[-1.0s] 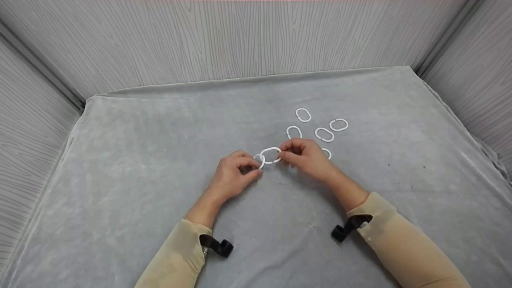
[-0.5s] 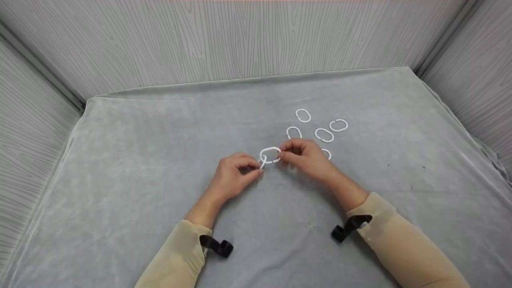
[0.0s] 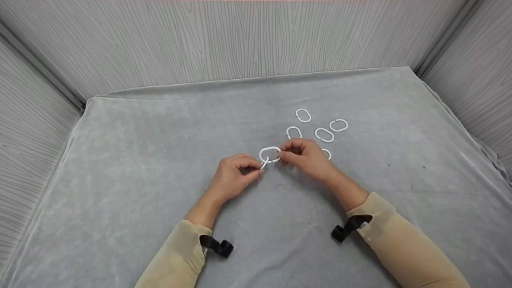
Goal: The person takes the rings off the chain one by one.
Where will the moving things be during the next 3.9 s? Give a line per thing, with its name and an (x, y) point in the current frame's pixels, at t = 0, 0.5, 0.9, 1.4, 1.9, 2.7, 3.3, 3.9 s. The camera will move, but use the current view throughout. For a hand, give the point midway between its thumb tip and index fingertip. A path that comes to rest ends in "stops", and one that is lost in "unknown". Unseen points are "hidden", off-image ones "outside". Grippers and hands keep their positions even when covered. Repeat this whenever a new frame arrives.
white plastic oval ring: (263, 163) (266, 164) (266, 164) (267, 164) (267, 165) (267, 166) (264, 163) (251, 156)
left hand: (260, 166) (261, 167) (261, 167) (262, 168) (262, 169) (262, 169) (256, 158) (242, 149)

